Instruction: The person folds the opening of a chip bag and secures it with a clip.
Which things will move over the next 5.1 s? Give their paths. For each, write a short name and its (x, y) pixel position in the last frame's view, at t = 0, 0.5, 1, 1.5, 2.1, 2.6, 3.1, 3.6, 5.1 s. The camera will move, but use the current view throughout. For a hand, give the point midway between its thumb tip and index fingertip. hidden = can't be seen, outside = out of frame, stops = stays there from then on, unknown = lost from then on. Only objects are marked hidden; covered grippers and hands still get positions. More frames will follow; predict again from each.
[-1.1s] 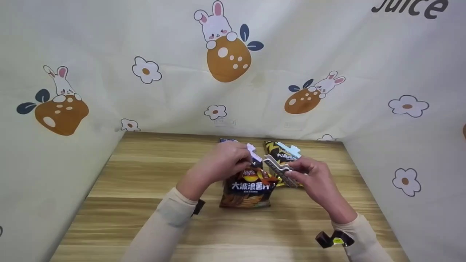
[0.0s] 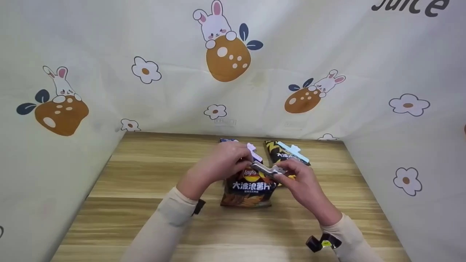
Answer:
orange and black Lay's chip bag: (248, 183) (249, 183) (248, 182) (249, 182) (248, 182) (249, 182) (249, 182) (248, 183) (233, 169)
gray and white bag clip: (269, 171) (269, 171) (269, 171) (268, 171) (268, 171) (262, 168) (257, 166) (257, 165) (246, 147)
left hand: (248, 166) (244, 164) (240, 166) (240, 179) (241, 185) (241, 185) (241, 184) (242, 185) (221, 176)
right hand: (270, 174) (270, 174) (270, 174) (271, 174) (270, 174) (266, 172) (260, 169) (261, 167) (246, 145)

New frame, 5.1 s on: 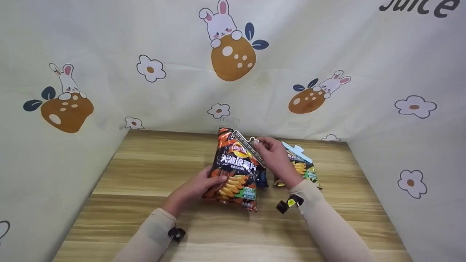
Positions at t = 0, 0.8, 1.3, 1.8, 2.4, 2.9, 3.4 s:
orange and black Lay's chip bag: (237, 169) (207, 159) (194, 155) (187, 151) (185, 148) (184, 153) (185, 158)
gray and white bag clip: (249, 147) (219, 138) (207, 135) (200, 130) (196, 129) (195, 134) (194, 140)
left hand: (224, 175) (193, 161) (180, 157) (174, 154) (171, 150) (170, 155) (169, 159)
right hand: (250, 145) (221, 138) (209, 136) (203, 137) (201, 137) (199, 144) (196, 151)

